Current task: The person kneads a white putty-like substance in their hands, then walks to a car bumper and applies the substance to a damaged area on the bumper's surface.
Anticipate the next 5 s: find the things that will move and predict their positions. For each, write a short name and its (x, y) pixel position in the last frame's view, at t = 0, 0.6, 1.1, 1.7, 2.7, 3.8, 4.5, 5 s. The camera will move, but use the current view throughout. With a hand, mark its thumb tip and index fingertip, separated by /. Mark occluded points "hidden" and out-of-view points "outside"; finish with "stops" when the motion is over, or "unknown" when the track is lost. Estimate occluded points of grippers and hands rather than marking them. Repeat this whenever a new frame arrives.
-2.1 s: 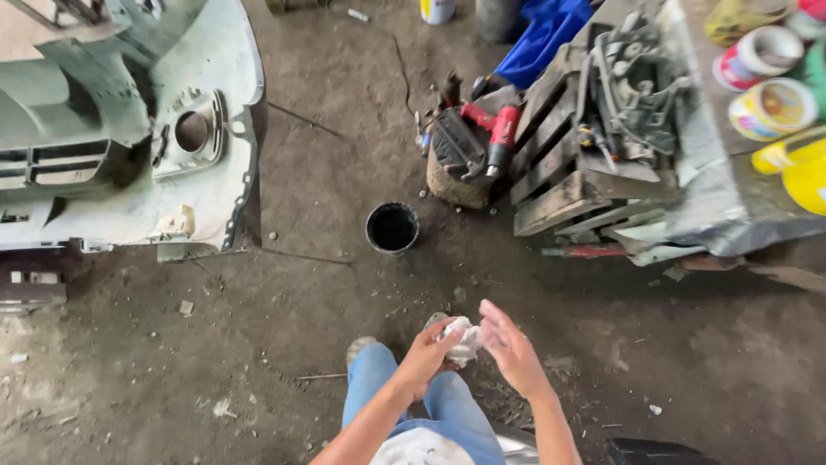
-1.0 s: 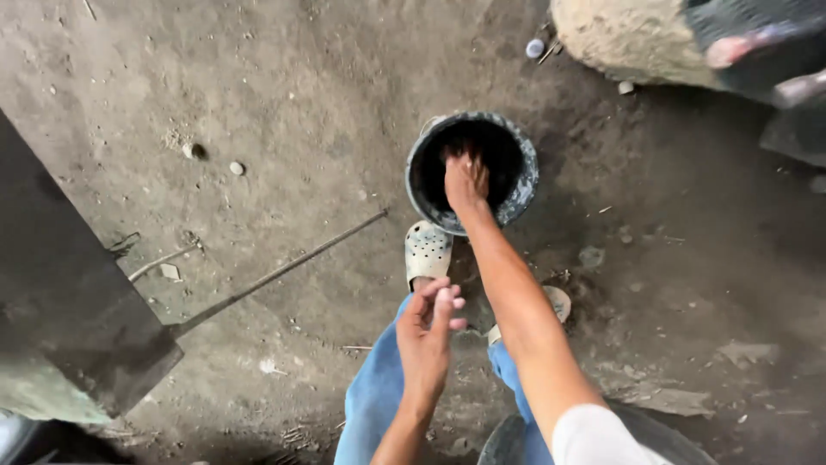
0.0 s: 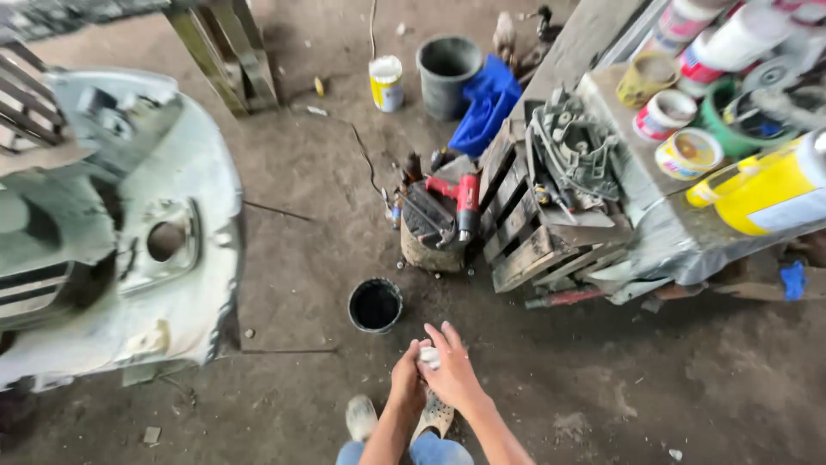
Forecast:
white putty lump: (430, 357) (343, 455) outside outside outside outside outside outside
left hand: (415, 341)/(431, 341) (332, 452)/(336, 417) outside/(309, 444) outside/(374, 449) outside outside outside outside
right hand: (424, 367)/(427, 323) outside/(337, 430) outside outside/(391, 457) outside outside outside outside

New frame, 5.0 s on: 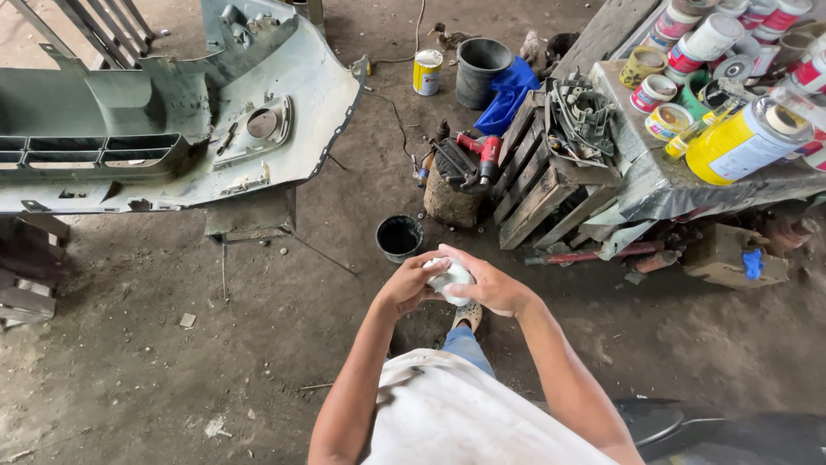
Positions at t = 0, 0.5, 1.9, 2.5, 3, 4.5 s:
white putty lump: (450, 279) (443, 271) (455, 270) (457, 256) (435, 262) (457, 271)
left hand: (444, 259)/(453, 257) (435, 262)/(441, 258) (445, 263)/(452, 247) (445, 256)/(449, 238) (421, 237)/(430, 238) (456, 285)/(460, 255)
right hand: (453, 286)/(441, 248) (448, 289)/(440, 251) (451, 260)/(449, 239) (458, 248)/(465, 214) (432, 247)/(431, 223) (457, 294)/(450, 246)

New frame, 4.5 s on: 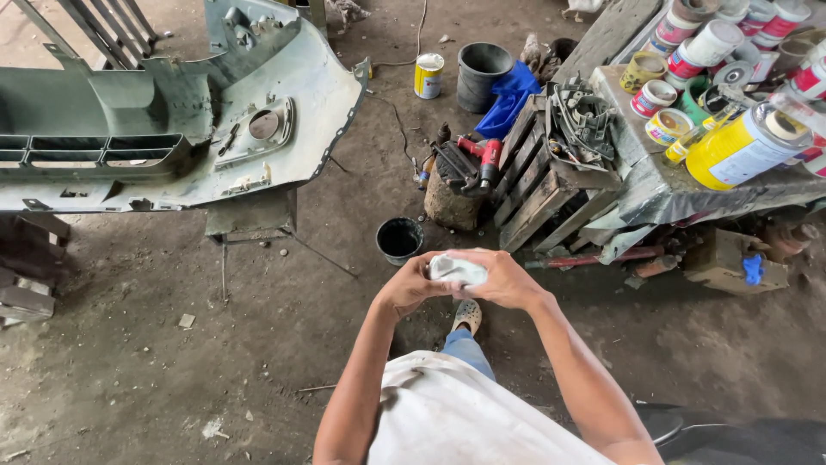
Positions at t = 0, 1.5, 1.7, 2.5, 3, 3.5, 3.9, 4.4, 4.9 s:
white putty lump: (457, 271) (458, 274) (458, 272) (457, 265) (453, 283) (465, 280) (469, 277) (456, 240) (451, 262)
left hand: (455, 286)/(459, 255) (455, 249)/(468, 252) (452, 248)/(467, 251) (446, 257)/(454, 248) (446, 265)/(451, 260) (457, 269)/(464, 263) (463, 282)/(465, 264) (435, 228)/(447, 213) (437, 252)/(446, 237)
right hand: (456, 294)/(449, 246) (465, 246)/(461, 238) (467, 240)/(464, 235) (470, 267)/(467, 237) (460, 276)/(463, 243) (475, 276)/(472, 262) (471, 284)/(469, 265) (447, 261)/(461, 213) (454, 284)/(445, 230)

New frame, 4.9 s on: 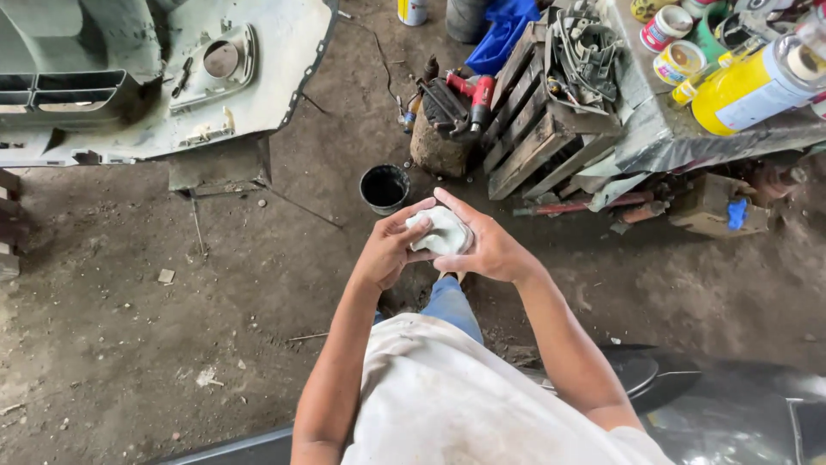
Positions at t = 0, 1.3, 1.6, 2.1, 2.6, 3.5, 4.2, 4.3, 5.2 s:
white putty lump: (439, 231) (443, 238) (440, 235) (441, 243) (446, 222) (439, 232) (442, 232) (442, 237) (461, 236)
left hand: (424, 219)/(433, 201) (433, 233)/(445, 213) (445, 257)/(441, 217) (425, 236)/(439, 231) (418, 226)/(433, 205) (433, 234)/(435, 218) (421, 222)/(433, 207) (421, 221)/(434, 205) (436, 227)/(436, 198)
right hand: (442, 259)/(433, 196) (444, 239)/(442, 207) (464, 241)/(449, 211) (457, 246)/(450, 225) (437, 228)/(433, 195) (472, 234)/(451, 211) (448, 261)/(444, 198) (437, 264)/(434, 206) (462, 238)/(461, 213)

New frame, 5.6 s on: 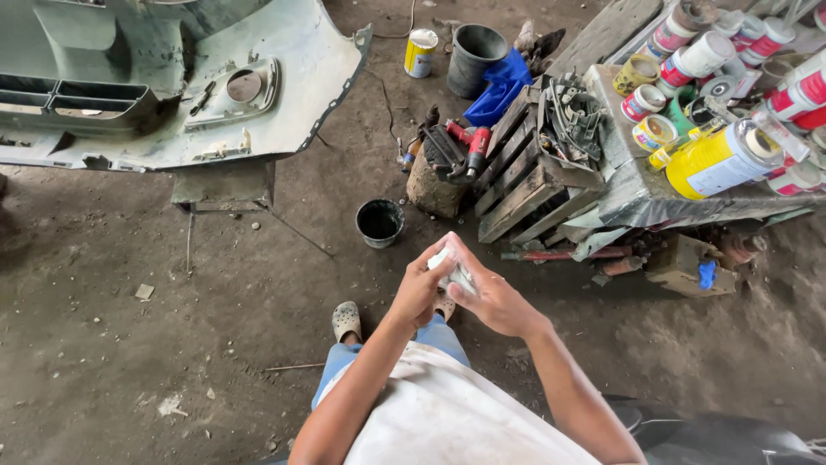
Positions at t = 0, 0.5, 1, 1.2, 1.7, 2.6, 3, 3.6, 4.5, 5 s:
white putty lump: (450, 269) (469, 274) (464, 271) (460, 267) (459, 282) (431, 260) (437, 266) (448, 268) (442, 267) (447, 251)
left hand: (455, 258)/(457, 239) (463, 261)/(475, 260) (461, 280)/(469, 260) (451, 273)/(454, 235) (454, 268)/(462, 258) (427, 252)/(420, 243) (425, 247)/(428, 244) (445, 259)/(446, 245) (429, 249)/(440, 235) (390, 231)/(416, 227)
right hand: (452, 292)/(455, 235) (477, 234)/(461, 223) (477, 265)/(467, 250) (489, 267)/(473, 240) (464, 306)/(455, 247) (453, 290)/(454, 237) (473, 267)/(476, 257) (450, 289)/(449, 249) (426, 291)/(440, 235) (459, 231)/(443, 215)

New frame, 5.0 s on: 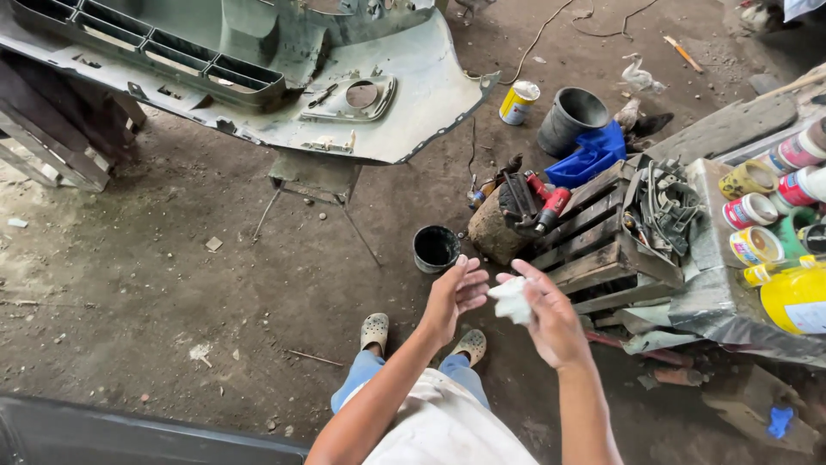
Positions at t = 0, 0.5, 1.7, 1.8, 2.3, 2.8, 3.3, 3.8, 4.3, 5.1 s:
white putty lump: (512, 300) (495, 288) (524, 285) (522, 287) (487, 289) (501, 291) (523, 280) (519, 289) (470, 277) (556, 286)
left hand: (462, 263)/(484, 266) (478, 270)/(490, 255) (519, 308)/(513, 259) (517, 308)/(514, 267) (486, 250)/(464, 213) (483, 264)/(494, 222) (504, 280)/(525, 247) (498, 285)/(522, 262) (425, 205)/(448, 180) (548, 330)/(546, 274)
right hand: (532, 284)/(518, 264) (515, 252)/(511, 233) (567, 250)/(541, 220) (571, 248)/(537, 220) (529, 266)/(490, 233) (542, 288)/(517, 224) (582, 239)/(550, 204) (578, 230)/(551, 206) (513, 313)/(488, 254) (620, 264)/(596, 215)

